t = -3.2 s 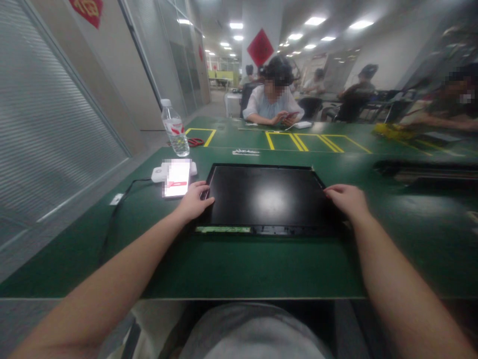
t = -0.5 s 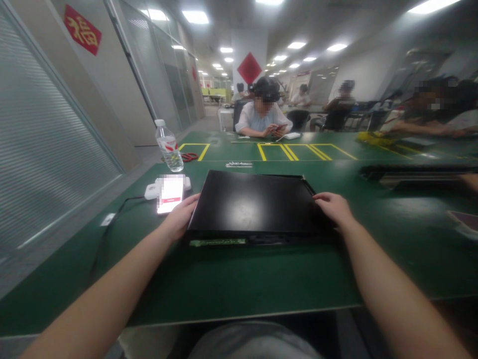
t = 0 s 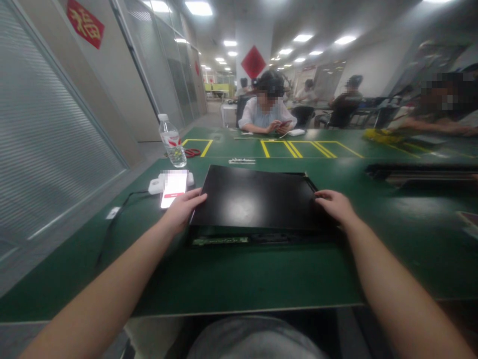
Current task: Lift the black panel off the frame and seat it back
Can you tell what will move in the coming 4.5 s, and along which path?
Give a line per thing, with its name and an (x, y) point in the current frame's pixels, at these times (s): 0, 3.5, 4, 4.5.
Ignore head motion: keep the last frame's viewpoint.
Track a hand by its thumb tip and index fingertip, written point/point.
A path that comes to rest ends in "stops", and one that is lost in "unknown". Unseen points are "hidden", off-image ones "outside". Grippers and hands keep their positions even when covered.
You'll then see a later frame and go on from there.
left hand: (210, 196)/(210, 189) (217, 212)/(218, 200) (200, 188)/(204, 185) (202, 197)/(206, 189)

